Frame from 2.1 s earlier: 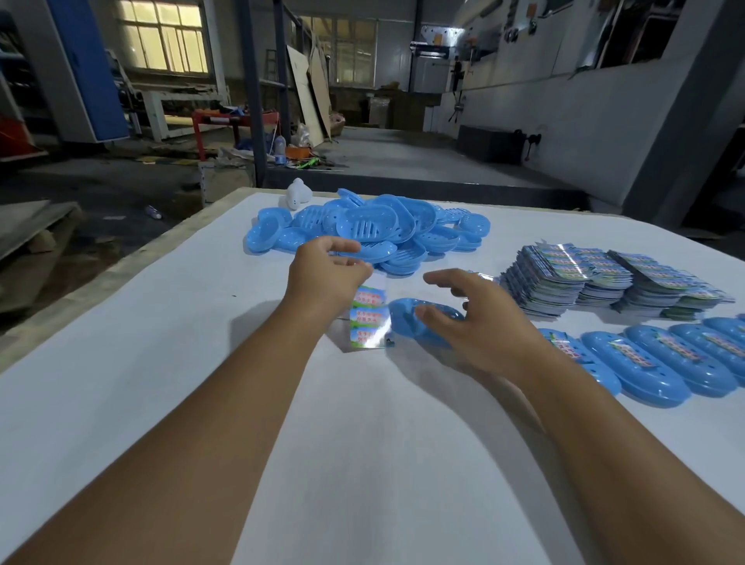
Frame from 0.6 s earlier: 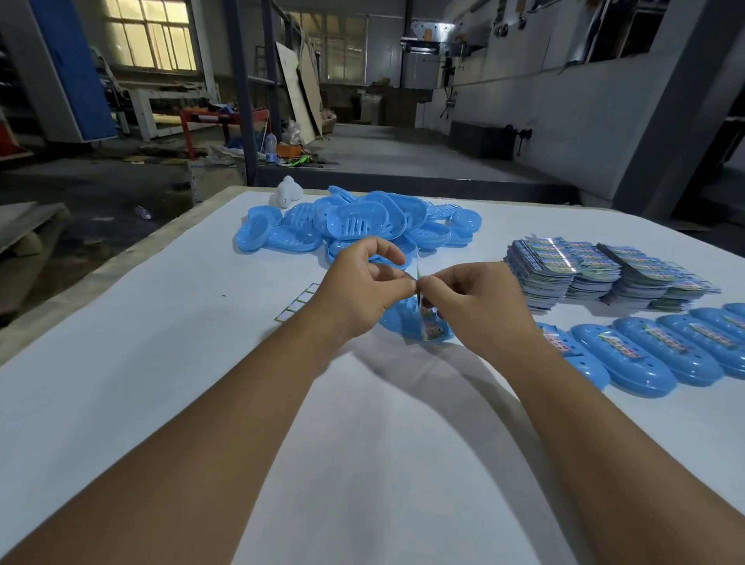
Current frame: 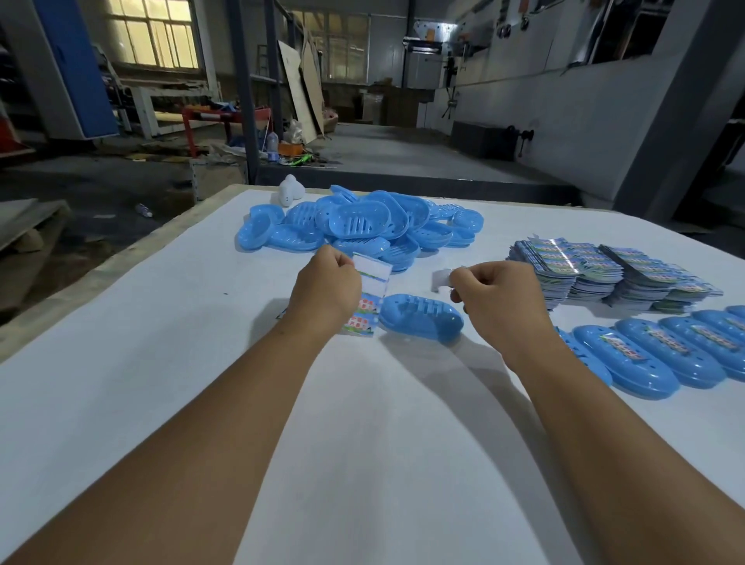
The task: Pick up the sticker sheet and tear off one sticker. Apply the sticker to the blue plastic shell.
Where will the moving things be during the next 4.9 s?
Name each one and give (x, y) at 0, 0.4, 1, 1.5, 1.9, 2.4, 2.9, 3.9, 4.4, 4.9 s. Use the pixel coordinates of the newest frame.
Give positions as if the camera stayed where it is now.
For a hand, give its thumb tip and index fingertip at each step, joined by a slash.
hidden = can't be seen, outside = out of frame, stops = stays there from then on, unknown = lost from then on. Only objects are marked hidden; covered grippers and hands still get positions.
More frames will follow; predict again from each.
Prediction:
blue plastic shell: (420, 317) (420, 317) (420, 317) (420, 317) (420, 317) (420, 317) (425, 327) (484, 365) (547, 378) hidden
colorful sticker sheet: (365, 296) (353, 316) hidden hidden hidden hidden (349, 302) stops
small colorful sticker: (442, 280) (435, 278) (423, 280) (428, 285) (418, 298) (419, 305) hidden hidden hidden hidden
left hand: (339, 265)/(351, 266) (368, 267)/(364, 270) (421, 273)/(422, 284) (418, 269)/(414, 284) (410, 291)/(406, 300) (409, 299)/(400, 308) (412, 291)/(391, 290) (379, 264)/(368, 296) (377, 269)/(367, 280) (357, 276)/(346, 251)
right hand: (462, 279)/(460, 302) (453, 275)/(456, 297) (431, 274)/(434, 302) (449, 284)/(456, 307) (433, 295)/(463, 323) (430, 302)/(443, 322) (429, 299)/(451, 324) (447, 341)/(472, 336) (516, 329)/(486, 299) (462, 310)/(457, 286)

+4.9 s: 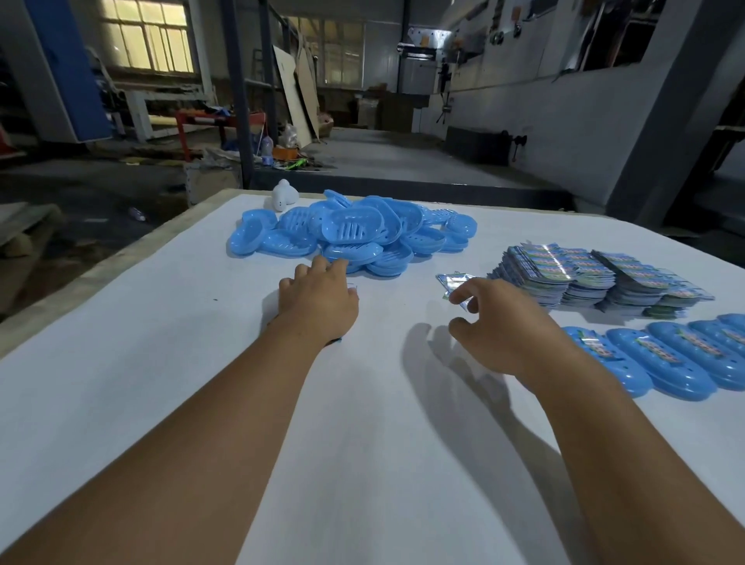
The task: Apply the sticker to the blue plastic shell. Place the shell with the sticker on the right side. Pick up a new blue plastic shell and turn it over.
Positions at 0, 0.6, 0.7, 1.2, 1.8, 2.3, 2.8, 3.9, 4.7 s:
blue plastic shell: (353, 253) (343, 260) (344, 245) (357, 236) (409, 295) (401, 317) (406, 325) stops
colorful sticker sheet: (341, 309) (341, 309) (341, 309) (341, 309) (341, 309) (332, 306) (403, 284) (420, 282) (395, 276)
left hand: (350, 282)/(339, 257) (327, 274)/(326, 271) (330, 258)/(326, 261) (317, 239)/(325, 242) (335, 267)/(338, 273) (331, 313)/(307, 281) (403, 283)/(398, 276) (408, 289)/(415, 296) (368, 273)/(360, 299)
right hand: (455, 317)/(451, 292) (441, 306)/(444, 294) (441, 305)/(442, 293) (427, 298)/(428, 273) (411, 312)/(417, 270) (410, 326)/(412, 287) (419, 282)/(419, 265) (419, 288)/(414, 303) (462, 290)/(478, 309)

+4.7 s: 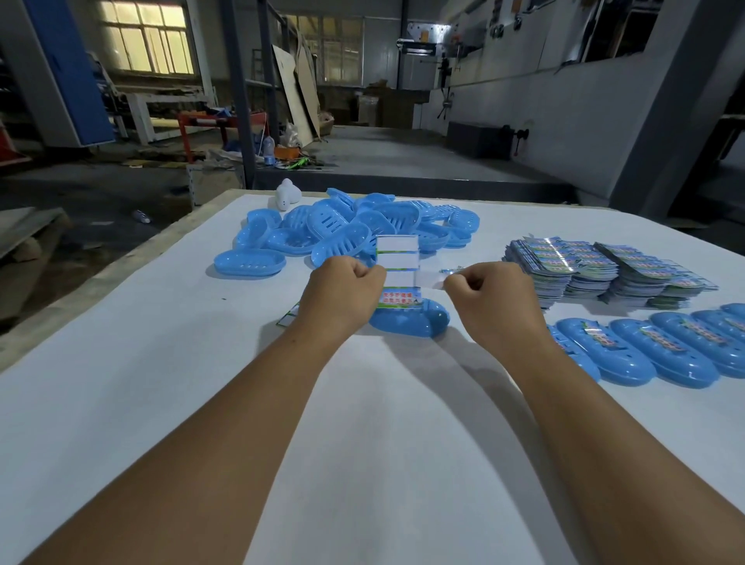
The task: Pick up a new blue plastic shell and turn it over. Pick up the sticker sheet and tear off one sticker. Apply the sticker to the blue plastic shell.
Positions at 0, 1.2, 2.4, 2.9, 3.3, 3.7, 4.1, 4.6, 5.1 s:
blue plastic shell: (410, 318) (410, 318) (410, 318) (409, 324) (409, 318) (404, 315) (493, 365) (547, 377) hidden
colorful sticker sheet: (398, 271) (307, 305) stops
small colorful sticker: (435, 280) (423, 282) (408, 302) (407, 303) (407, 304) (408, 307) hidden hidden hidden
left hand: (372, 269)/(365, 294) (424, 278)/(423, 290) (396, 295)/(386, 309) (402, 292)/(387, 302) (404, 295)/(377, 286) (373, 258)/(363, 276) (375, 265)/(364, 280) (352, 265)/(344, 275) (263, 279)/(257, 267)
right hand: (464, 284)/(480, 301) (432, 282)/(439, 307) (417, 296)/(437, 315) (417, 298)/(438, 312) (409, 297)/(441, 301) (391, 319)/(390, 283) (457, 347)/(500, 342) (512, 333)/(482, 303) (468, 327)/(439, 304)

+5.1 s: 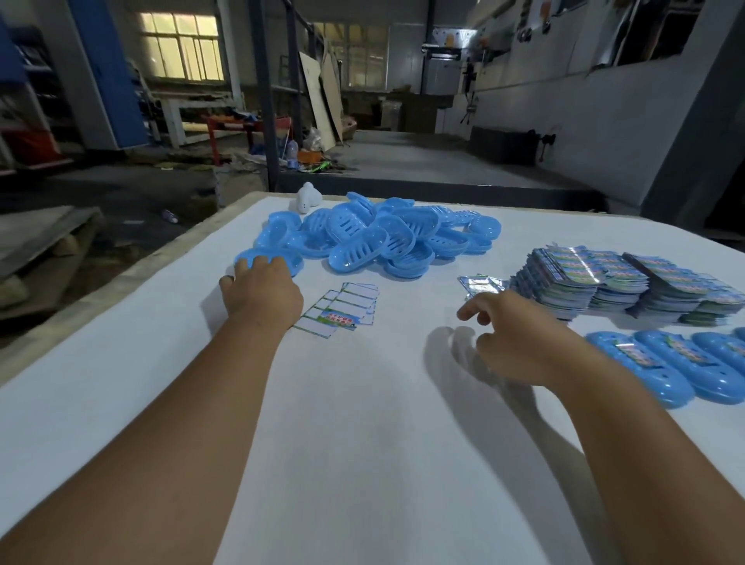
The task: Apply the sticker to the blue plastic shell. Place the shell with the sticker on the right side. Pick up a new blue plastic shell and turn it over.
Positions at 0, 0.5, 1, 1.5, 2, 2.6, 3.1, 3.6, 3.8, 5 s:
blue plastic shell: (269, 261) (353, 250) (428, 283) (432, 322) stops
colorful sticker sheet: (347, 308) (347, 308) (352, 305) (358, 303) (391, 274) (431, 255) (429, 258) (432, 261) (436, 266) (373, 291)
left hand: (282, 282)/(277, 269) (338, 231)/(340, 239) (385, 257)/(402, 275) (356, 306)/(337, 281) (393, 274)/(382, 262) (416, 285)/(404, 266) (416, 286)/(404, 269) (424, 293)/(406, 277) (425, 295)/(408, 283) (344, 282)/(342, 281)
right hand: (486, 338)/(457, 312) (421, 304)/(434, 268) (424, 302)/(447, 277) (442, 338)/(441, 296) (427, 293)/(436, 274) (447, 280)/(458, 259) (446, 281)/(456, 261) (435, 296)/(438, 313) (439, 301)/(447, 320) (463, 307)/(494, 320)

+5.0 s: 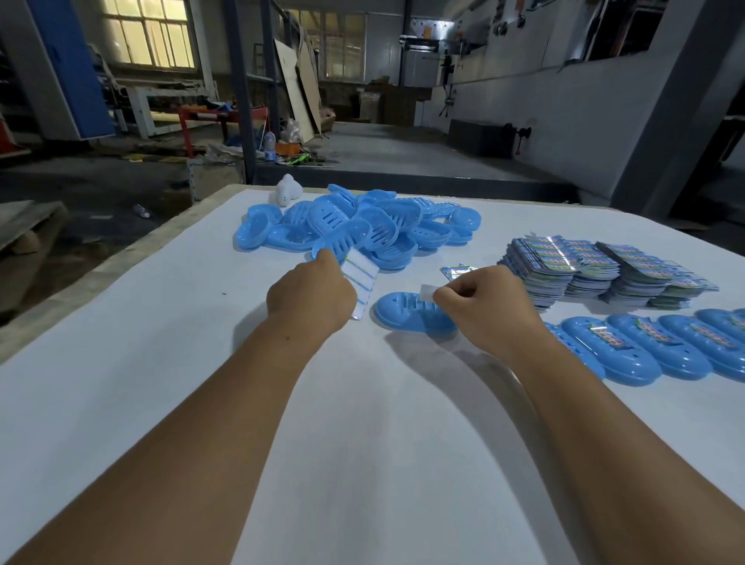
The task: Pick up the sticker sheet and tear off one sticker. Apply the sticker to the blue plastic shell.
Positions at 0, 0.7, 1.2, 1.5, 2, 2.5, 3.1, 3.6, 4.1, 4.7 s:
blue plastic shell: (414, 313) (414, 313) (414, 313) (414, 313) (414, 313) (420, 317) (414, 313) (500, 364) (551, 376) hidden
colorful sticker sheet: (357, 282) (330, 294) stops
small colorful sticker: (431, 292) (423, 287) (423, 279) (426, 283) (418, 300) (422, 301) (416, 306) hidden hidden hidden
left hand: (327, 273)/(326, 273) (423, 285)/(429, 297) (423, 275)/(416, 286) (419, 280)/(413, 289) (404, 295)/(398, 308) (408, 297)/(384, 310) (383, 260)/(376, 273) (377, 258)/(372, 277) (378, 266)/(370, 278) (363, 264)/(346, 261)
right hand: (446, 296)/(476, 307) (429, 285)/(438, 304) (430, 278)/(438, 298) (442, 284)/(452, 306) (430, 295)/(441, 312) (431, 301)/(449, 310) (407, 310)/(402, 278) (457, 346)/(483, 337) (515, 328)/(480, 300) (428, 306)/(416, 292)

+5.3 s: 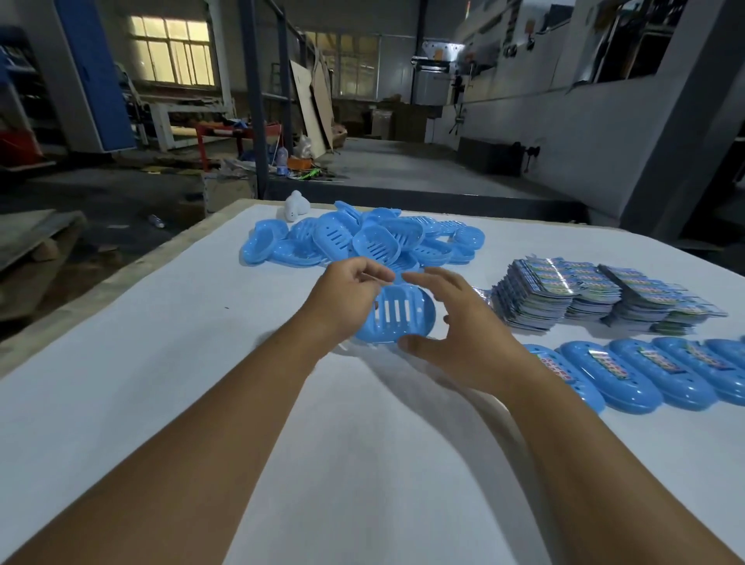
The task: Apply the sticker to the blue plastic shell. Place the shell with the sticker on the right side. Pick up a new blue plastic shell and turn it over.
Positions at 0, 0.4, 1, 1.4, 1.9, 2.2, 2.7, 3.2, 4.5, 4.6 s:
blue plastic shell: (393, 313) (399, 338) stops
colorful sticker sheet: (465, 300) (465, 300) (465, 300) (453, 305) (452, 277) (405, 294) (427, 313) (422, 315) (352, 316) (336, 327)
left hand: (372, 282)/(391, 277) (361, 283)/(366, 289) (310, 281)/(325, 273) (337, 280)/(352, 276) (384, 277)/(385, 281) (391, 265)/(395, 274) (396, 283)/(403, 298) (401, 286)/(406, 297) (339, 269)/(328, 282) (322, 280)/(308, 289)
right hand: (400, 340)/(402, 275) (398, 352)/(402, 307) (463, 324)/(472, 325) (455, 322)/(468, 328) (453, 295)/(462, 317) (403, 311)/(405, 314) (428, 281)/(423, 290) (430, 281)/(443, 282) (447, 296)/(452, 315) (440, 297)/(448, 314)

